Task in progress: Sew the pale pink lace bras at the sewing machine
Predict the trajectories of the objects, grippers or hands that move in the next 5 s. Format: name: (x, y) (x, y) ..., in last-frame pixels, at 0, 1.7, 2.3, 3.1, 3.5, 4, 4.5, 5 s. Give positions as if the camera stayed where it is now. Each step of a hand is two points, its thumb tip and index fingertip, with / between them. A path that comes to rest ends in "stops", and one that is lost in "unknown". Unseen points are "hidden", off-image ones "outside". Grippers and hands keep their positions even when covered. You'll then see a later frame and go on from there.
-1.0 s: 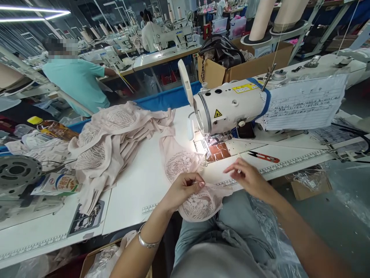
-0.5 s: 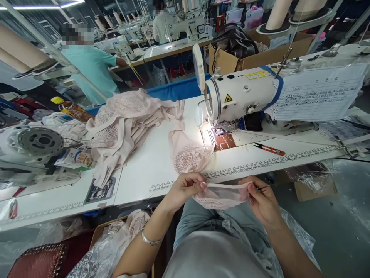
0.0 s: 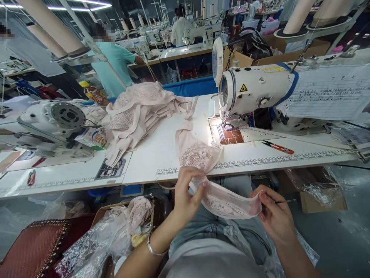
pale pink lace bra: (213, 179) (226, 204) (208, 209) (209, 208) (218, 209) (220, 212) (228, 206) (215, 211)
thin thread-picking awl: (281, 202) (263, 176) hidden hidden hidden hidden hidden hidden
left hand: (207, 185)/(207, 183) (204, 201)/(201, 202) (205, 195)/(209, 199) (206, 195)/(212, 203) (216, 202)/(218, 216) (223, 201)/(216, 217) (220, 193)/(214, 211) (211, 185)/(211, 199)
right hand: (259, 191)/(253, 202) (252, 181)/(253, 187) (225, 197)/(211, 192) (222, 199)/(207, 193) (220, 199)/(210, 200) (234, 179)/(244, 202) (258, 162)/(258, 186) (221, 187)/(217, 193)

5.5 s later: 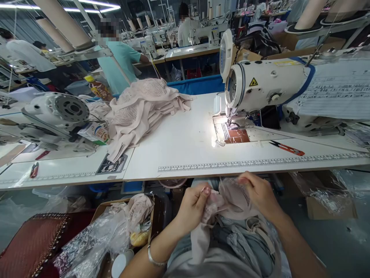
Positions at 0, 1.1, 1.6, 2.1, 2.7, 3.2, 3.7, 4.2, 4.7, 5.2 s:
pale pink lace bra: (225, 205) (221, 209) (222, 207) (232, 205) (223, 213) (231, 203) (229, 199) (231, 201) (231, 200) (225, 203)
thin thread-picking awl: hidden (240, 195) (249, 197) (259, 198) hidden hidden hidden hidden hidden (250, 189)
left hand: (212, 184)/(211, 201) (224, 191)/(227, 199) (226, 195)/(226, 203) (224, 192)/(223, 208) (226, 192)/(226, 206) (220, 186)/(223, 200) (218, 186)/(221, 200) (221, 187)/(224, 201) (219, 187)/(223, 201) (218, 188)/(219, 199)
right hand: (237, 179)/(236, 187) (233, 193)/(222, 184) (230, 194)/(218, 184) (263, 173)/(262, 185) (237, 190)/(237, 205) (274, 139)/(268, 137) unknown

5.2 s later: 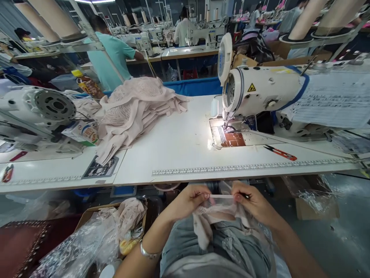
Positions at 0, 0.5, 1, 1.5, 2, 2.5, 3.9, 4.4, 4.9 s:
thin thread-picking awl: (246, 196) (242, 198) (237, 200) (249, 199) (260, 199) hidden hidden (239, 199) (237, 199)
left hand: (214, 195)/(215, 206) (220, 197)/(222, 204) (219, 198)/(224, 199) (222, 200)/(225, 200) (225, 203)/(218, 214) (222, 196)/(225, 207) (223, 200)/(218, 204) (223, 195)/(224, 201) (224, 194)/(224, 200)
right hand: (232, 193)/(235, 204) (235, 195)/(226, 187) (237, 197)/(219, 188) (233, 201)/(219, 186) (263, 179)/(272, 199) (231, 191)/(229, 201) (227, 194)/(228, 203) (235, 197)/(224, 189) (235, 197)/(222, 189)

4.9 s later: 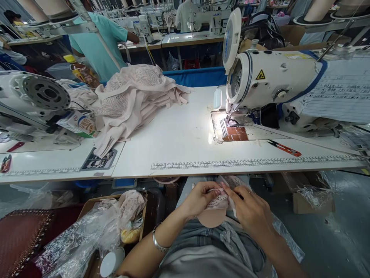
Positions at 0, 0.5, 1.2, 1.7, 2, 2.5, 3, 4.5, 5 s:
pale pink lace bra: (219, 205) (217, 207) (217, 207) (219, 212) (224, 214) (223, 210) (213, 207) hidden hidden
left hand: (225, 189)/(225, 195) (227, 189)/(226, 196) (227, 190)/(223, 198) (232, 195)/(228, 204) (236, 197)/(226, 207) (232, 196)/(228, 204) (217, 192)/(217, 199) (228, 191)/(226, 194) unknown
right hand: (237, 192)/(223, 184) (231, 192)/(218, 182) (234, 194)/(220, 182) (228, 193)/(220, 187) (245, 178)/(253, 201) (243, 174)/(246, 197) (238, 183)/(240, 184) unknown

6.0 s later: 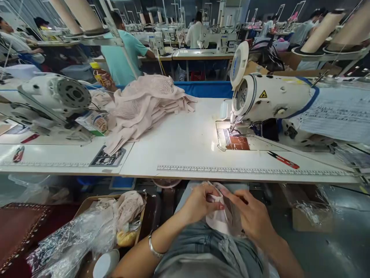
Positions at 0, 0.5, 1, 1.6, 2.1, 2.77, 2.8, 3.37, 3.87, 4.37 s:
thin thread-picking awl: (242, 199) (239, 207) hidden hidden (233, 207) (249, 194) (248, 194) (237, 206) (237, 205) hidden
left hand: (225, 209)/(220, 201) (227, 207)/(223, 200) (231, 207)/(225, 202) (240, 213)/(231, 217) (226, 207)/(221, 208) (224, 205)/(222, 205) (225, 205)/(223, 204) (227, 203)/(225, 204) (226, 202)/(225, 202) (236, 210)/(234, 218)
right hand: (239, 200)/(222, 191) (233, 201)/(223, 195) (233, 202)/(220, 194) (257, 186)/(253, 206) (224, 199)/(226, 208) (241, 192)/(239, 188) (241, 193)/(237, 185) (235, 202)/(218, 192) (233, 202)/(217, 193) (242, 193)/(245, 214)

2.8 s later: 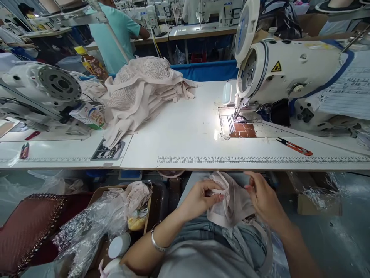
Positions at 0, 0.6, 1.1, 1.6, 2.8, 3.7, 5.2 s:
pale pink lace bra: (230, 202) (226, 204) (225, 204) (227, 206) (220, 202) (230, 203) (230, 189)
thin thread-picking awl: (253, 184) (242, 197) (241, 197) hidden hidden hidden (244, 200)
left hand: (228, 197)/(226, 195) (230, 194)/(228, 195) (229, 194)/(229, 193) (240, 202)/(238, 210) (225, 200)/(224, 198) (233, 199)/(229, 199) (223, 206)/(221, 213)
right hand: (245, 183)/(241, 174) (239, 193)/(221, 184) (236, 193)/(219, 185) (247, 185)/(250, 205) unknown

